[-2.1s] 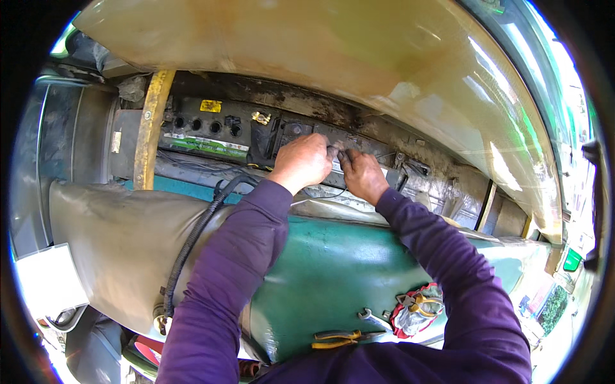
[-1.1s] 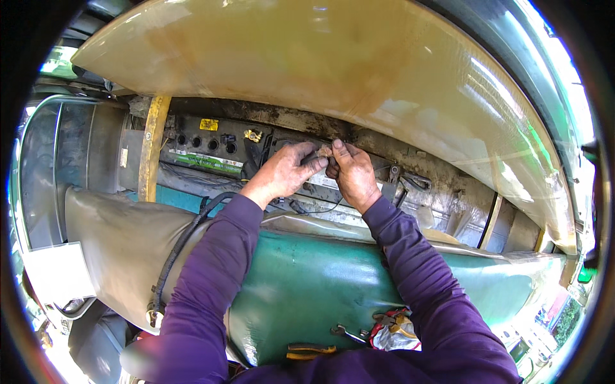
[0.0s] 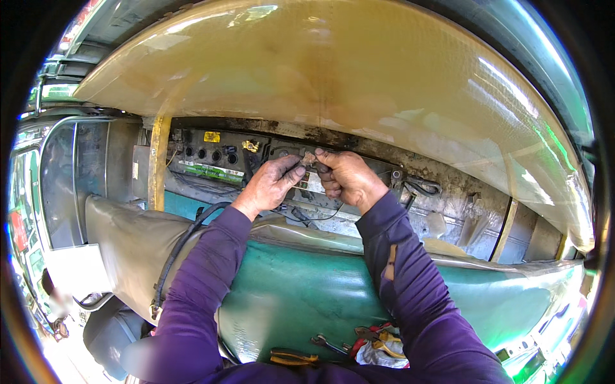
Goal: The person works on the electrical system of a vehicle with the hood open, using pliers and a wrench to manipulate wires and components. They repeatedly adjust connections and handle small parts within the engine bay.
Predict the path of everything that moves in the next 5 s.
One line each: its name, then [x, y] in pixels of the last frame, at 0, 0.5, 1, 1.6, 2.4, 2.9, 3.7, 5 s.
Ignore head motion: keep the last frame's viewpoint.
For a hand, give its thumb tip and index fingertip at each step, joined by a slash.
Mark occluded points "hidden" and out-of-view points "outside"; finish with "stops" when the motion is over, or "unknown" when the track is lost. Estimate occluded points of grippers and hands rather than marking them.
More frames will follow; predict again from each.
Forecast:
black battery cable with copper lug: [307, 159] [294, 149] [304, 167] [319, 171] [326, 176] [324, 176] [320, 169] [289, 161]
left hand: [304, 169]/[300, 163] [295, 155]/[294, 157] [300, 172]/[295, 171] [313, 181]/[310, 180] [314, 176]/[314, 173] [317, 175]/[314, 172] [316, 170]/[316, 167] [296, 149]/[301, 154]
right hand: [318, 145]/[316, 161] [330, 140]/[328, 145] [314, 167]/[325, 169] [327, 180]/[335, 177] [339, 190]/[341, 185] [335, 184]/[340, 183] [331, 178]/[326, 189] [354, 165]/[358, 163]

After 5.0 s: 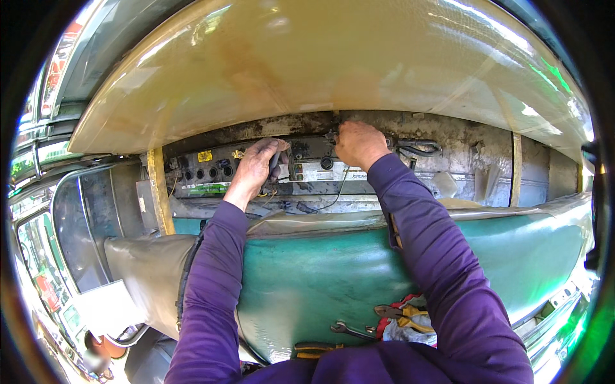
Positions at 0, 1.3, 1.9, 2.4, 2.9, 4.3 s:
black battery cable with copper lug: [276, 157] [245, 140] [261, 147] [269, 149] [266, 142] [275, 151]
yellow-handled needle-nose pliers: [319, 349] [319, 349] [319, 349] [353, 346] [324, 164] [306, 165]
left hand: [278, 144]/[286, 148] [248, 154]/[243, 146] [259, 167]/[255, 159] [272, 163]/[276, 156] [283, 156]/[280, 149] [293, 155]/[289, 159]
right hand: [340, 144]/[345, 142] [421, 344]/[423, 339] [324, 361]/[338, 332] [360, 353]/[362, 346] [332, 181]/[344, 158] [321, 179]/[326, 170]

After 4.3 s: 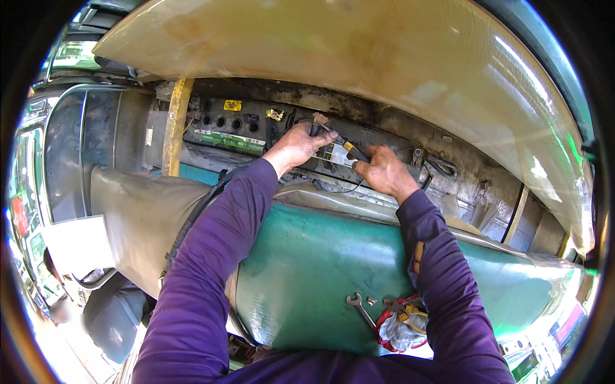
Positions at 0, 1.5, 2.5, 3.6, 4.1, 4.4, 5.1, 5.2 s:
black battery cable with copper lug: [317, 123] [320, 132] [319, 127] [305, 135] [304, 109] [298, 105] [268, 101] [266, 114]
yellow-handled needle-nose pliers: [348, 147] [346, 152] [348, 149] [363, 143] [465, 341] [435, 346] stops
left hand: [336, 133]/[325, 136] [339, 148]/[325, 138] [340, 141]/[321, 135] [313, 116]/[319, 116] [311, 98]/[312, 101] [303, 96]/[290, 95] [279, 89]/[280, 94] [282, 102]/[277, 98]
right hand: [358, 165]/[361, 158] [344, 162]/[354, 166] [345, 158]/[354, 162] [360, 153]/[372, 153] [453, 346]/[459, 348] [425, 344]/[436, 338] [419, 340]/[415, 342] [419, 330]/[415, 333]

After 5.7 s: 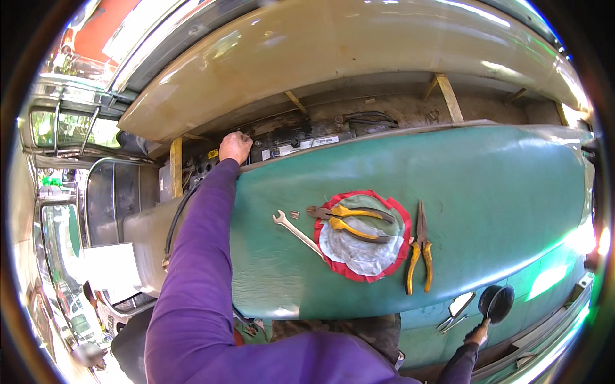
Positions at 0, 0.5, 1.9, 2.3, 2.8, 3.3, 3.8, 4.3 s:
black battery cable with copper lug: [246, 139] [258, 143] [265, 148] [272, 145] [262, 145] [256, 134] [260, 138] [264, 143]
black plastic water dipper: [497, 302] [567, 243] [285, 124] [258, 127] [317, 106] [509, 184] [341, 109] [250, 124]
left hand: [249, 138]/[244, 139] [260, 132]/[264, 134] [264, 135]/[271, 137] [267, 133]/[275, 136] [266, 132]/[268, 136] [256, 131]/[253, 134] [259, 137]/[257, 139] [264, 133]/[270, 139]
right hand: [491, 318]/[478, 327] [566, 298]/[559, 297] [323, 131]/[342, 130] [295, 127]/[315, 128] [380, 132]/[397, 147] [536, 247]/[529, 256] [413, 144]/[429, 163] [285, 118]/[300, 115]

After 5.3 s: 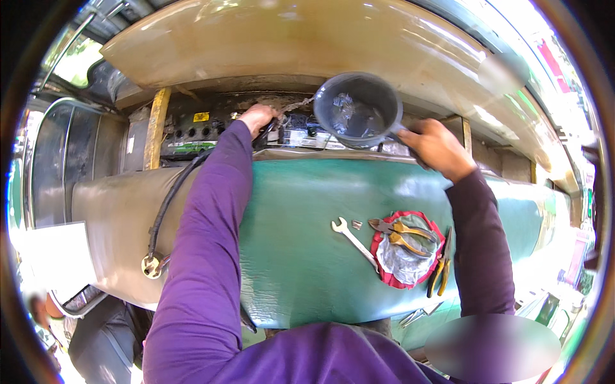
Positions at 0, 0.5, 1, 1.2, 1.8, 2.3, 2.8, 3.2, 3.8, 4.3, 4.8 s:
black battery cable with copper lug: [272, 122] [255, 114] [240, 107] [246, 112] [278, 115] [288, 117] [296, 117] [299, 122] [297, 110] stops
yellow-handled needle-nose pliers: [442, 266] [442, 266] [442, 266] [442, 266] [451, 270] [341, 122] [319, 122] [314, 117] [313, 111] [312, 121] [311, 121]
black plastic water dipper: [357, 109] [523, 279] [438, 305] [435, 307] [442, 310] hidden hidden hidden hidden hidden hidden
left hand: [278, 114]/[277, 119] [261, 109]/[249, 105] [238, 116]/[229, 112] [245, 123]/[238, 122] [278, 122]/[278, 130] [290, 127]/[290, 132] [302, 131]/[301, 133] [302, 125]/[300, 127] [316, 111]/[299, 113] [319, 113]/[306, 119] [318, 111]/[305, 114]
right hand: [402, 133]/[417, 153] [512, 311]/[503, 315] [422, 314]/[422, 312] [429, 318]/[431, 319] [447, 281]/[450, 268] [360, 150]/[358, 144] [341, 139]/[348, 135] [330, 134]/[337, 133] [319, 132]/[323, 130] [317, 121]/[318, 134] [322, 116]/[316, 129]

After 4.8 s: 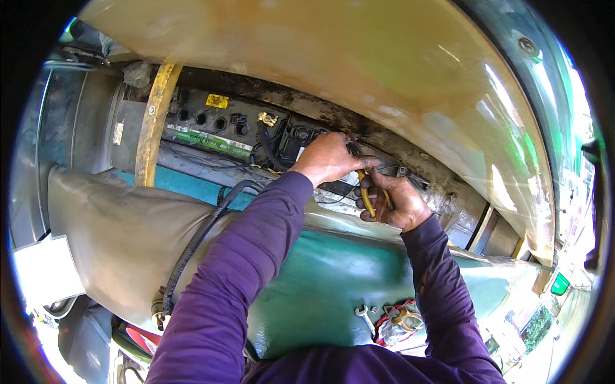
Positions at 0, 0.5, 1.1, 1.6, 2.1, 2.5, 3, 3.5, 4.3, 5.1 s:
black battery cable with copper lug: [353, 147] [348, 137] [341, 132] [339, 131] [342, 135] [344, 140] [348, 137] [345, 141] [341, 145] [340, 144]
yellow-handled needle-nose pliers: [368, 187] [374, 163] [385, 160] [359, 154] [353, 148] [362, 162] [387, 172] [364, 148] [347, 142] [362, 181]
left hand: [376, 167]/[352, 151] [368, 167]/[346, 146] [369, 152]/[342, 130] [338, 152]/[336, 145] [343, 157]/[340, 155] [344, 160]/[335, 157] [347, 155]/[335, 148] [354, 154]/[343, 151] [345, 164]/[342, 157] [342, 155]/[334, 157]
right hand: [375, 170]/[363, 183] [374, 176]/[375, 178] [383, 160]/[377, 163] [366, 178]/[366, 165] [357, 167]/[354, 149] [359, 172]/[362, 167] [394, 203]/[392, 198] [372, 172]/[368, 149] [353, 158]/[347, 137] [369, 209]/[368, 209]

